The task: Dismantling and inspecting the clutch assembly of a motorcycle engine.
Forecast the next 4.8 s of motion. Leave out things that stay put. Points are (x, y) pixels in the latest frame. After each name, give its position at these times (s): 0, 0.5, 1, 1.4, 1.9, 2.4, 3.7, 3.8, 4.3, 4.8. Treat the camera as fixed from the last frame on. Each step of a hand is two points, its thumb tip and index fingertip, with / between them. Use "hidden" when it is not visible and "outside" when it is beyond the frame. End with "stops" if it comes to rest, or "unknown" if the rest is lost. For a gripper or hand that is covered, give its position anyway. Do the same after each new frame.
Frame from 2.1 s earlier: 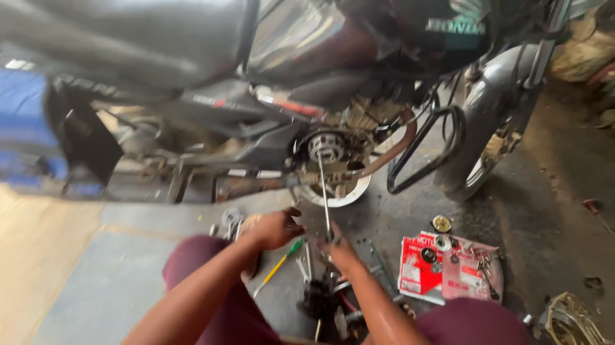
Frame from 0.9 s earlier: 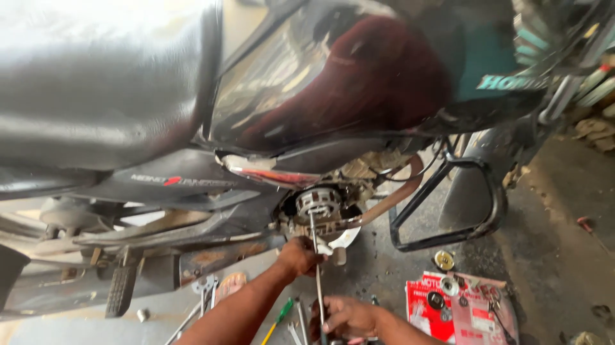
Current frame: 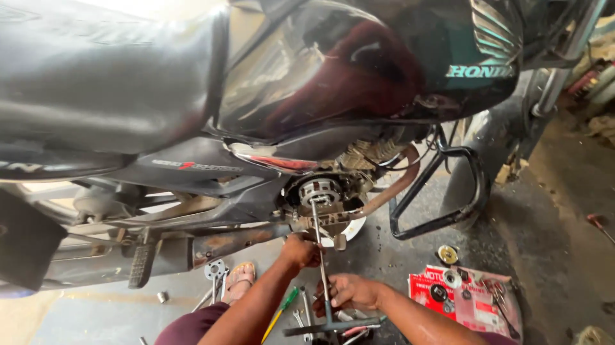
long T-handle socket wrench: (322, 266) (324, 272) (322, 266) (323, 267) (326, 266) (325, 267) (328, 265) (328, 266) (326, 283) (364, 294)
left hand: (323, 243)/(321, 246) (330, 245)/(317, 238) (326, 236)/(320, 234) (325, 242)/(323, 233) (325, 243)/(327, 236) (326, 245)/(323, 231) (330, 243)/(327, 230) (324, 238)/(324, 222) (324, 207)/(326, 213) (307, 199)/(319, 202)
right hand: (334, 303)/(317, 292) (327, 304)/(319, 284) (328, 311)/(318, 294) (331, 310)/(320, 296) (331, 308)/(322, 295) (331, 307)/(321, 296) (339, 308)/(324, 297) (336, 307)/(327, 297) (329, 328)/(328, 322) (353, 341)/(353, 331)

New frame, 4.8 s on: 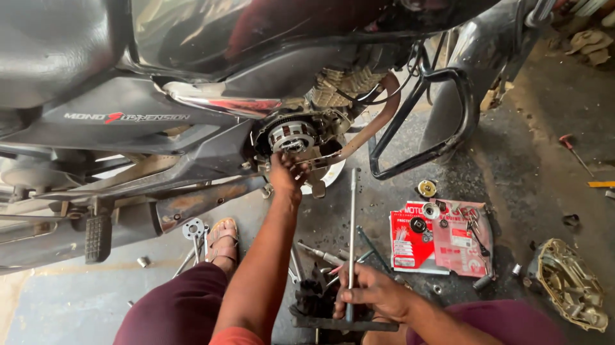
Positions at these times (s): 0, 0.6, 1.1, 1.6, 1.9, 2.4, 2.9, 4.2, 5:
long T-handle socket wrench: (352, 247) (367, 240) (367, 243) (365, 245) (365, 244) (364, 246) (365, 248) (442, 237) (376, 229)
left hand: (281, 154)/(295, 156) (278, 155)/(289, 158) (280, 153)/(287, 154) (278, 159)/(291, 158) (284, 156)/(292, 158) (280, 159)/(290, 157) (282, 159)/(292, 157) (332, 238)/(334, 242) (355, 274)/(354, 267)
right hand: (344, 294)/(343, 284) (355, 291)/(355, 282) (356, 297)/(358, 285) (356, 302)/(357, 289) (357, 302)/(357, 289) (357, 305)/(356, 292) (358, 308)/(358, 294) (440, 310)/(428, 292) (391, 285)/(379, 261)

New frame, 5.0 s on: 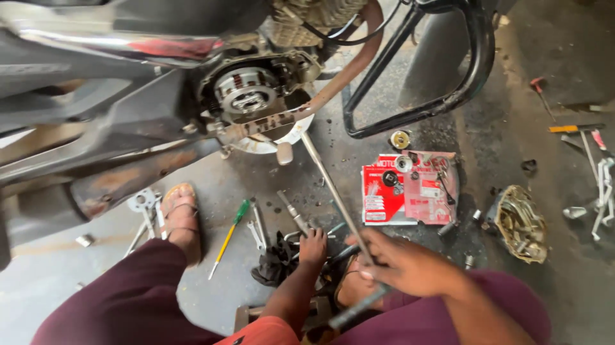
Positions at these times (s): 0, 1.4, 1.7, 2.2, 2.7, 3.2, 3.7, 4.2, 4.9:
long T-handle socket wrench: (345, 213) (286, 199) (290, 201) (289, 203) (290, 195) (293, 201) (289, 200) (276, 200) (285, 213)
left hand: (324, 241)/(324, 234) (280, 169)/(267, 150) (290, 173)/(281, 165) (289, 166)/(287, 168) (287, 161)/(287, 161) (286, 159)/(287, 159) (288, 210)/(281, 207) (312, 273)/(289, 273) (308, 292)/(291, 280)
right hand: (363, 274)/(349, 247) (298, 242)/(277, 216) (297, 249)/(285, 229) (307, 281)/(313, 271) (310, 225)/(299, 256) (285, 249)/(313, 218) (313, 266)/(316, 239) (292, 248)/(286, 243) (291, 253)/(287, 246)

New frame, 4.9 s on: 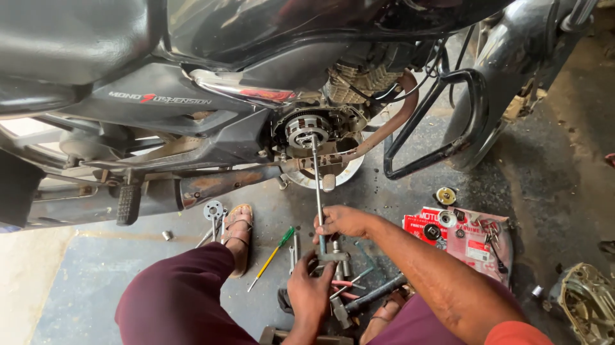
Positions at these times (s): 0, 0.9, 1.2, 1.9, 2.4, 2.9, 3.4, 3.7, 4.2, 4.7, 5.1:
long T-handle socket wrench: (319, 197) (313, 203) stops
left hand: (324, 261)/(312, 252) (304, 266)/(320, 275) (323, 265)/(307, 259) (316, 269)/(326, 272) (305, 266)/(323, 282) (308, 272)/(323, 279) (308, 267)/(329, 289) (320, 267)/(323, 268) (326, 273)/(312, 265) (308, 273)/(311, 275) (307, 269)/(326, 275)
right hand: (317, 232)/(315, 228) (307, 228)/(308, 231) (307, 232)/(308, 235) (305, 226)/(308, 234) (303, 225)/(307, 235) (305, 222)/(308, 234) (308, 218)/(311, 231) (308, 219)/(310, 231) (308, 216)/(309, 228) stops

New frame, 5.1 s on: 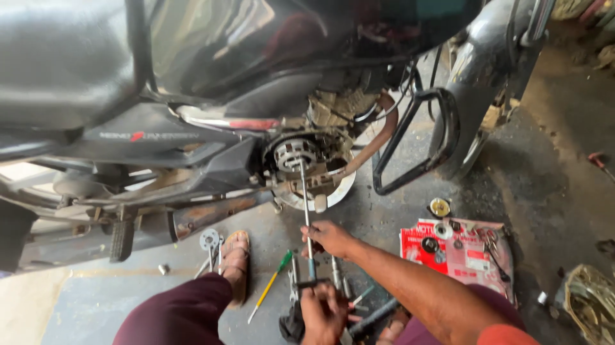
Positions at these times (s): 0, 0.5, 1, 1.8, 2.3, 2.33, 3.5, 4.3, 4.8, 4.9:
long T-handle socket wrench: (307, 222) (316, 219) (328, 214) (326, 220) (324, 218) (323, 217) (321, 215) (330, 218) (326, 213) (327, 214)
left hand: (306, 286)/(326, 290) (319, 276)/(331, 286) (290, 277)/(296, 284) (337, 230)/(340, 234) (339, 230)/(341, 236) (338, 230)/(340, 237) (336, 231)/(341, 232) (342, 232)/(346, 232) stops
right hand: (303, 228)/(305, 240) (328, 226)/(328, 240) (347, 270)/(345, 267) (321, 287)/(315, 270) (327, 283)/(345, 270) (326, 285)/(344, 272) (307, 288)/(311, 267) (340, 285)/(336, 279) (317, 289)/(310, 275) (336, 283)/(314, 273)

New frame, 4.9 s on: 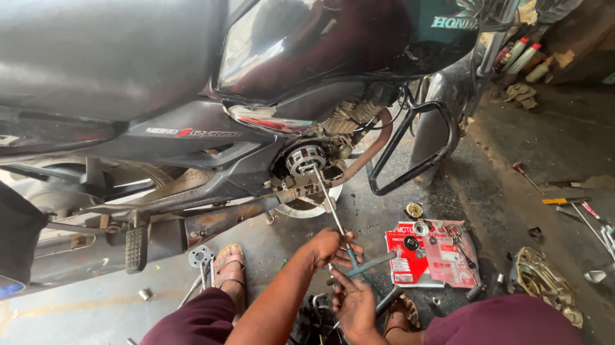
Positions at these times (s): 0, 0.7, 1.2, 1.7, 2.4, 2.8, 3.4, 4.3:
left hand: (349, 233)/(355, 236) (351, 234)/(352, 235) (353, 236)/(357, 234) (349, 233)/(351, 236) (356, 236)/(357, 238) (354, 238)/(356, 239) (355, 240)/(357, 238) (330, 221)/(324, 203)
right hand: (353, 280)/(330, 274) (362, 279)/(357, 277) (338, 291)/(331, 273) (345, 275)/(341, 260) (333, 285)/(334, 271) (352, 274)/(351, 258) (344, 275)/(344, 257) (349, 276)/(352, 262)

